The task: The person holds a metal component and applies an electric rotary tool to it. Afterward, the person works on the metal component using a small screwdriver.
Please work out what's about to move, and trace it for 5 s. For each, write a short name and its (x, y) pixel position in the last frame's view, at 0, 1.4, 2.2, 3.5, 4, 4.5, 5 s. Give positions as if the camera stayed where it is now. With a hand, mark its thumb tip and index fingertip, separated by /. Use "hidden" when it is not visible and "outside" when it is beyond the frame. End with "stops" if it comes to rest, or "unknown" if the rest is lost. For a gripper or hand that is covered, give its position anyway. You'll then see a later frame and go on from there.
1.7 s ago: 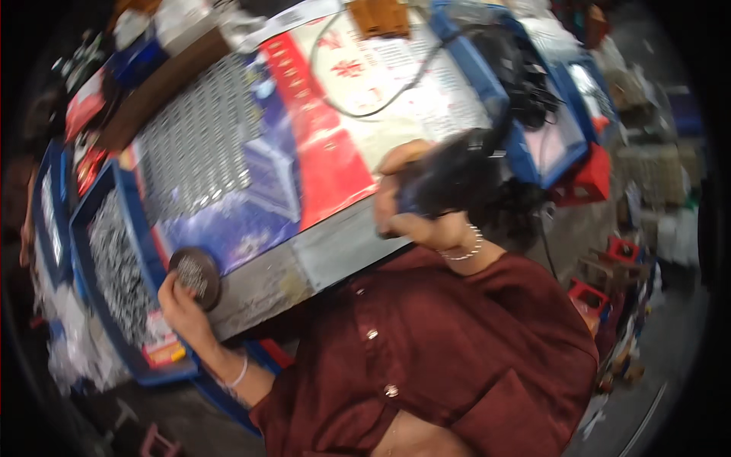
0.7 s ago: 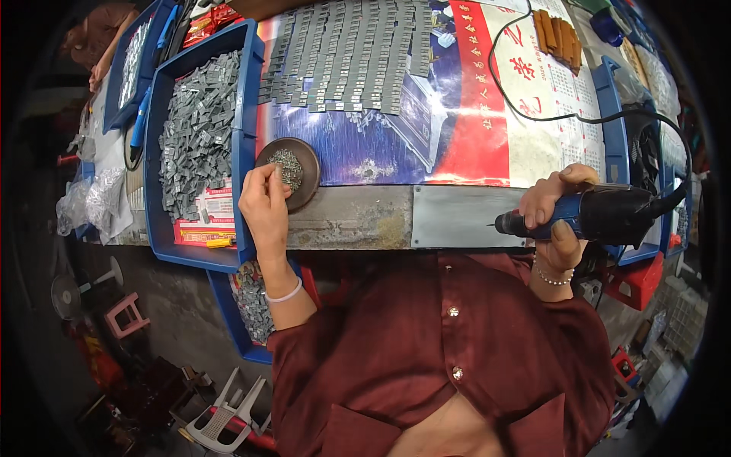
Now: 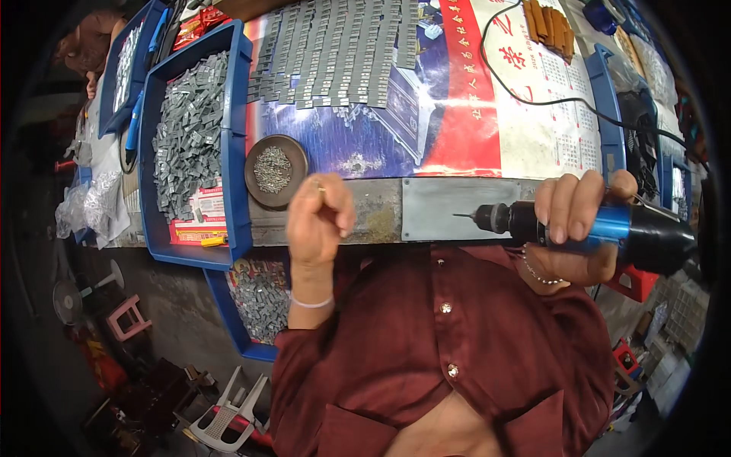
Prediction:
blue and black electric rotary tool: (600, 226) (587, 271) (608, 252) (577, 192) (537, 183) (535, 181) (526, 172)
left hand: (311, 182)/(326, 202) (412, 187)/(432, 207) (433, 158)/(444, 155) (443, 161)/(454, 122) stops
right hand: (609, 262)/(618, 165) (571, 355)/(633, 243) (597, 316)/(638, 225) (564, 237)/(587, 160) (516, 219)/(537, 157) (515, 211)/(531, 156) (509, 212)/(526, 137)

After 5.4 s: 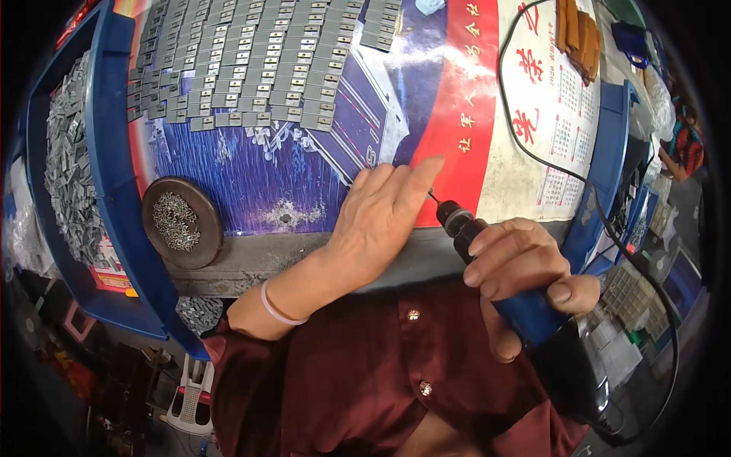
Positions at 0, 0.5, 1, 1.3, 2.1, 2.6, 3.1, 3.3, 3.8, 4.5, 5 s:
blue and black electric rotary tool: (530, 315) (525, 325) (531, 319) (529, 317) (491, 148) (493, 154) (501, 157) stops
small grey metal component: hidden hidden hidden (427, 193) (426, 193) (397, 189) (397, 183) (390, 176) (377, 160) (306, 242) (336, 255)
small yellow-handled screwdriver: (132, 294) (132, 294) (132, 294) (132, 294) (132, 294) (132, 294) (132, 294) (132, 294) (236, 299) (528, 263) (429, 187)
left hand: (409, 201)/(437, 158) (416, 203)/(437, 159) (409, 202)/(433, 161) (410, 197)/(432, 158) (407, 196)/(415, 195) (391, 199)/(392, 169) (396, 193)/(398, 176) (392, 197)/(396, 184) (381, 170)/(377, 151) (300, 242)/(300, 222) (336, 255)/(339, 233)
right hand: (485, 372)/(562, 295) (469, 365)/(529, 300) (484, 356)/(526, 288) (489, 364)/(543, 288) (467, 161)/(507, 139) (478, 163)/(508, 134) (436, 235)/(432, 221) (284, 319)/(254, 320) (136, 285)/(132, 275) (498, 260)/(485, 257) (434, 194)/(436, 188)

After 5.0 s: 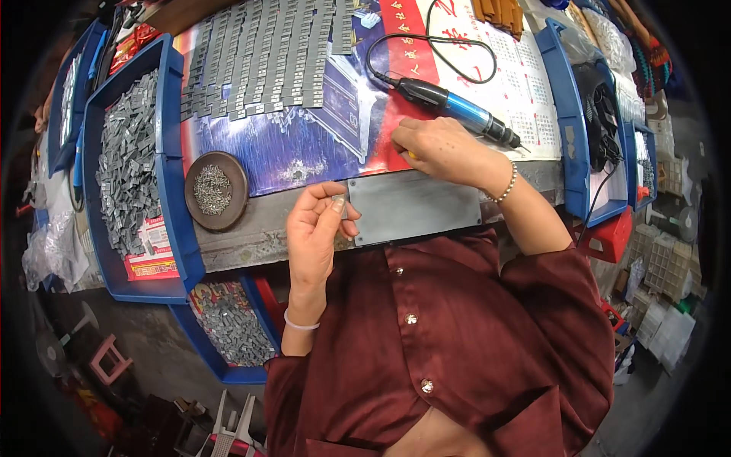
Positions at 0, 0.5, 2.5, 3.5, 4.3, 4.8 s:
small grey metal component: (338, 202) (375, 158) hidden (425, 221) (429, 206) (415, 200)
small yellow-handled screwdriver: (411, 154) (407, 155) (478, 207) hidden (502, 227) (472, 227)
left hand: (337, 199)/(339, 185) (375, 163)/(367, 152) (477, 231)/(485, 222) (432, 225)/(427, 202) (433, 210)/(436, 203) (419, 205)/(420, 192)
right hand: (412, 152)/(412, 145) (410, 155)/(407, 147) (475, 218)/(471, 227) (493, 182)/(492, 180) (509, 243)/(517, 219) (469, 242)/(479, 218)

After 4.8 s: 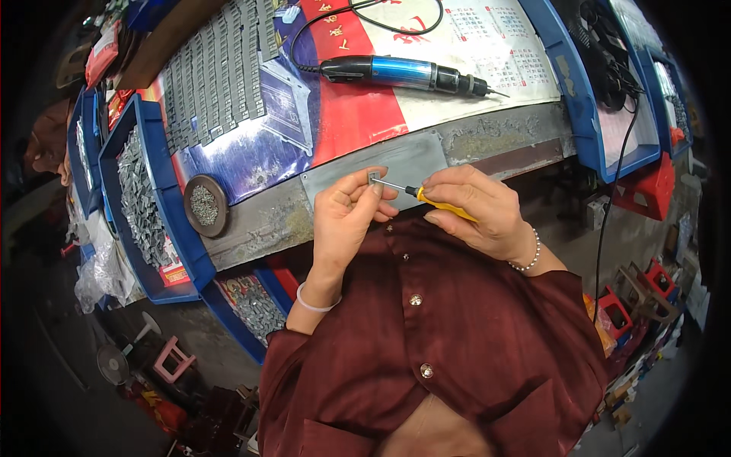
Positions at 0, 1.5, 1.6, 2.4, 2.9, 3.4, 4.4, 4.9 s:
small grey metal component: (375, 179) (357, 173) stops
small yellow-handled screwdriver: (436, 200) (399, 182) (383, 181) (397, 178) (370, 175) (384, 180) (377, 178) (390, 176)
left hand: (377, 185)/(382, 170) (359, 180)/(361, 170) stops
right hand: (428, 219)/(429, 191) (405, 191)/(424, 187) (400, 198)/(417, 187) (401, 193)/(395, 182) (408, 186)/(391, 165) (398, 201)/(410, 191) (408, 202)/(408, 186) (423, 186)/(415, 176)

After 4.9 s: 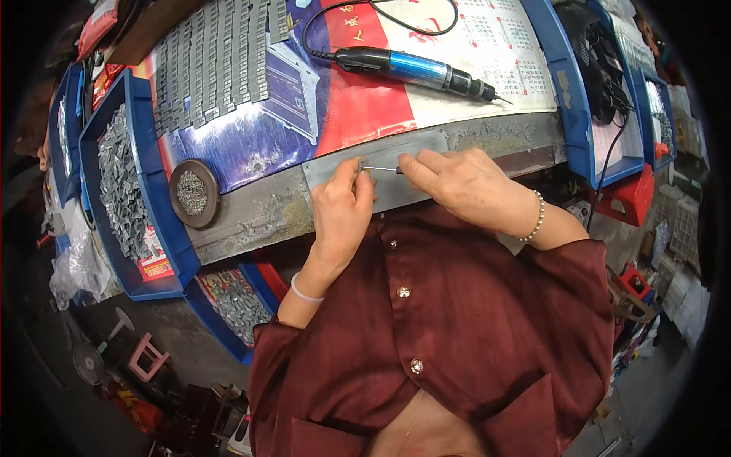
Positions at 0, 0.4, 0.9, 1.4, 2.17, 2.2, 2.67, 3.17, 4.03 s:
small yellow-handled screwdriver: (396, 170) (395, 167) (385, 166) (380, 178) (401, 176) (388, 169) (385, 169) (395, 171) (410, 154)
right hand: (429, 182)/(423, 171) (428, 170)/(420, 164) (373, 175)/(375, 160) (377, 183)/(372, 167) (412, 190)/(396, 168) (412, 189)/(396, 169) (409, 189)/(393, 169) (409, 192)/(392, 171) (407, 166)/(401, 152)

